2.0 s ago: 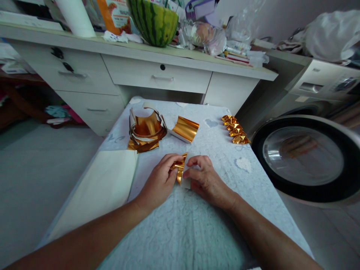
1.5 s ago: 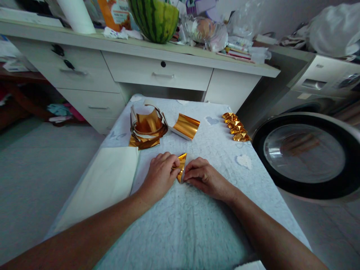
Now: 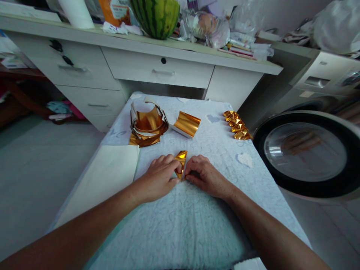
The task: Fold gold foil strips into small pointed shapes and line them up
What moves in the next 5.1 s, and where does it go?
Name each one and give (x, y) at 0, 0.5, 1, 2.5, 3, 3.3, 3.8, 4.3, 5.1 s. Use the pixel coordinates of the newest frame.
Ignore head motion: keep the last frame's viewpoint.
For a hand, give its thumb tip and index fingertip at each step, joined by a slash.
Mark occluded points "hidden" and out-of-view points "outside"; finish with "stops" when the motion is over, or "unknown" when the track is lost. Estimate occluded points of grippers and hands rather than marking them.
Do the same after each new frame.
right hand: (187, 177)/(185, 178) (187, 177)/(185, 177) (185, 175)/(186, 176) (185, 175)/(185, 171) (187, 175)/(187, 174) (186, 174)/(187, 175) (187, 174)/(187, 174) (187, 174)/(187, 169) (193, 163)/(185, 153)

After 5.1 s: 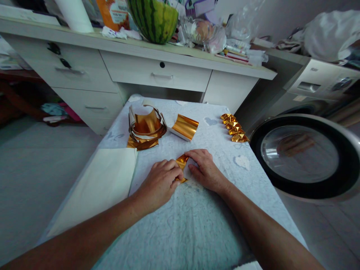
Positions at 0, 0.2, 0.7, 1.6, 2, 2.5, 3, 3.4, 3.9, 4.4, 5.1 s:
left hand: (178, 181)/(181, 182) (176, 181)/(181, 183) (172, 178)/(178, 177) (174, 173)/(175, 174) (181, 184)/(182, 178) (183, 185)/(184, 181) (184, 185)/(186, 181) (184, 183)/(186, 181) (181, 180)/(183, 181) (176, 177)/(179, 177) (181, 175)/(181, 177)
right hand: (191, 166)/(183, 156) (192, 161)/(189, 164) (192, 167)/(191, 167) (195, 173)/(190, 176) (197, 186)/(191, 179) (197, 187)/(191, 179) (195, 180)/(190, 178) (194, 189)/(191, 179) (198, 183)/(193, 180) (189, 180)/(186, 178) (194, 174)/(187, 175)

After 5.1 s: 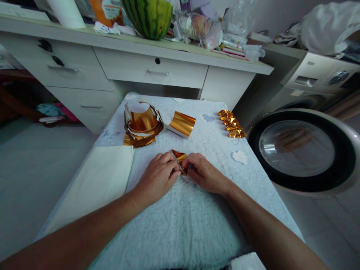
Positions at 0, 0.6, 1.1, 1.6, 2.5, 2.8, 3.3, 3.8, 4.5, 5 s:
right hand: (191, 170)/(184, 171) (186, 171)/(184, 172) (187, 171)/(185, 174) (184, 173)/(183, 172) (184, 174)/(182, 171) (185, 173)/(183, 171) (183, 172)/(183, 170) (183, 172)/(179, 167) (189, 175)/(181, 165) (185, 174)/(181, 166)

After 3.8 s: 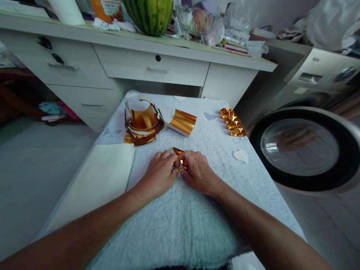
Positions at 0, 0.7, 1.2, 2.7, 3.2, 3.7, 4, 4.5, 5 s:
left hand: (176, 168)/(178, 168) (179, 169)/(178, 170) (178, 168)/(178, 170) (178, 168)/(180, 169) (179, 169)/(179, 169) (177, 168)/(179, 168) (176, 168)/(180, 169) (168, 157)/(171, 155) (167, 159)/(173, 155)

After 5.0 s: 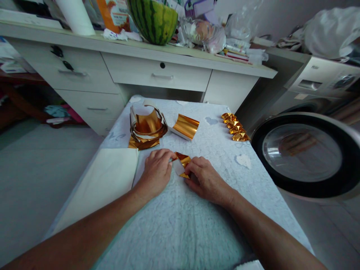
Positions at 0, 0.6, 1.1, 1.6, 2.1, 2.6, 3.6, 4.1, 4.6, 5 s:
left hand: (170, 163)/(176, 159) (172, 162)/(176, 161) (175, 164)/(179, 167) (174, 169)/(178, 169) (168, 176)/(180, 172) (174, 170)/(176, 172) (173, 171)/(174, 175) stops
right hand: (188, 179)/(186, 176) (200, 170)/(194, 173) (196, 174)/(194, 174) (197, 175)/(192, 177) (197, 176)/(192, 175) (197, 178)/(193, 175) (198, 174)/(198, 171) (200, 173)/(196, 166) (197, 171)/(191, 173) (198, 172)/(192, 172)

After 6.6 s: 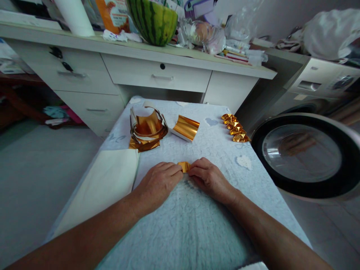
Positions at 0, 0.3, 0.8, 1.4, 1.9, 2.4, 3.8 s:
left hand: (179, 179)/(180, 180) (178, 178)/(177, 182) (178, 178)/(182, 178) (176, 175)/(184, 175) (176, 171)/(171, 176) (174, 168)/(171, 173) (174, 167)/(174, 171)
right hand: (191, 175)/(189, 179) (196, 175)/(189, 172) (191, 176)/(188, 178) (193, 172)/(188, 174) (192, 170)/(191, 172) (192, 167)/(193, 172) (193, 166)/(192, 168)

